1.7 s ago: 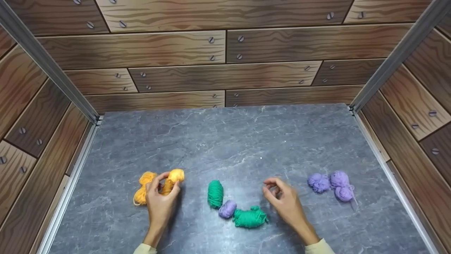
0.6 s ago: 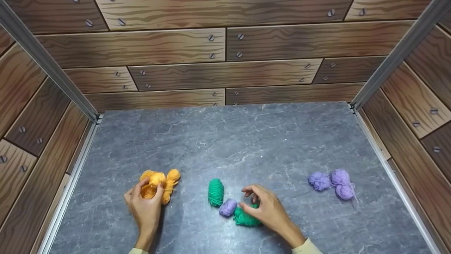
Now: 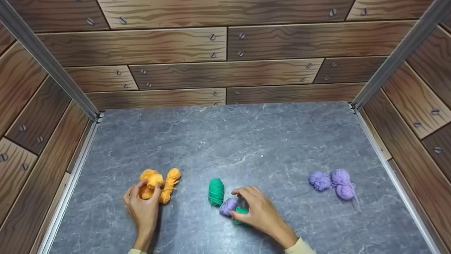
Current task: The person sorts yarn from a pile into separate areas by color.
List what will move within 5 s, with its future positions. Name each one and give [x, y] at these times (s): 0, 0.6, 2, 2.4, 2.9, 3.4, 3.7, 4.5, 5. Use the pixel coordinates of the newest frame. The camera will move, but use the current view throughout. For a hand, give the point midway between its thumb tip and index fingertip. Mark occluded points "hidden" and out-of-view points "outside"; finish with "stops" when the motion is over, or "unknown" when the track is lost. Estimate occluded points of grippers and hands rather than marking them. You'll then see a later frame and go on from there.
small purple yarn ball: [228, 207] [228, 207] [235, 201] [240, 194] [253, 186] [271, 178] [284, 177] [313, 180] [326, 185]
left hand: [162, 185] [164, 186] [169, 182] [174, 182] [184, 183] [196, 185] [203, 187] [212, 188] [216, 187]
right hand: [237, 205] [233, 208] [242, 201] [247, 196] [259, 188] [278, 183] [291, 182] [320, 184] [331, 189]

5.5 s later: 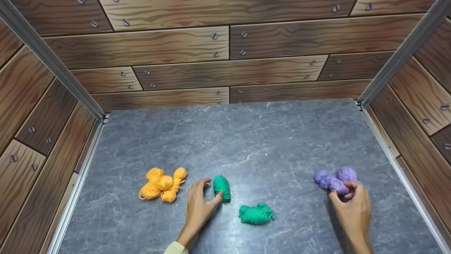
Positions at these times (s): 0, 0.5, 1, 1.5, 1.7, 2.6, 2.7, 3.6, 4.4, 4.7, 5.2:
neatly wound green yarn skein: [222, 188] [223, 188] [223, 190] [223, 190] [223, 189] [222, 166] [223, 163] [227, 155] [230, 153] stops
left hand: [223, 188] [228, 185] [227, 190] [224, 192] [223, 192] [223, 169] [223, 167] [228, 158] [231, 156] stops
right hand: [343, 189] [340, 190] [340, 193] [341, 192] [342, 194] [337, 194] [334, 194] [301, 196] [269, 215] [265, 220] [266, 219]

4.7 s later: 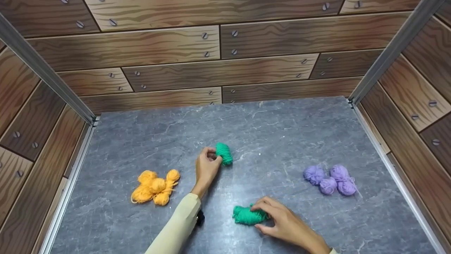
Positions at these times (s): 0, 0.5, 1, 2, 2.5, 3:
loosely wound green yarn skein: [250, 214] [251, 216] [250, 214] [251, 192] [250, 179] [250, 169]
left hand: [225, 157] [226, 158] [225, 159] [223, 167] [226, 176] [225, 185]
right hand: [259, 220] [260, 219] [263, 221] [263, 200] [261, 187] [261, 177]

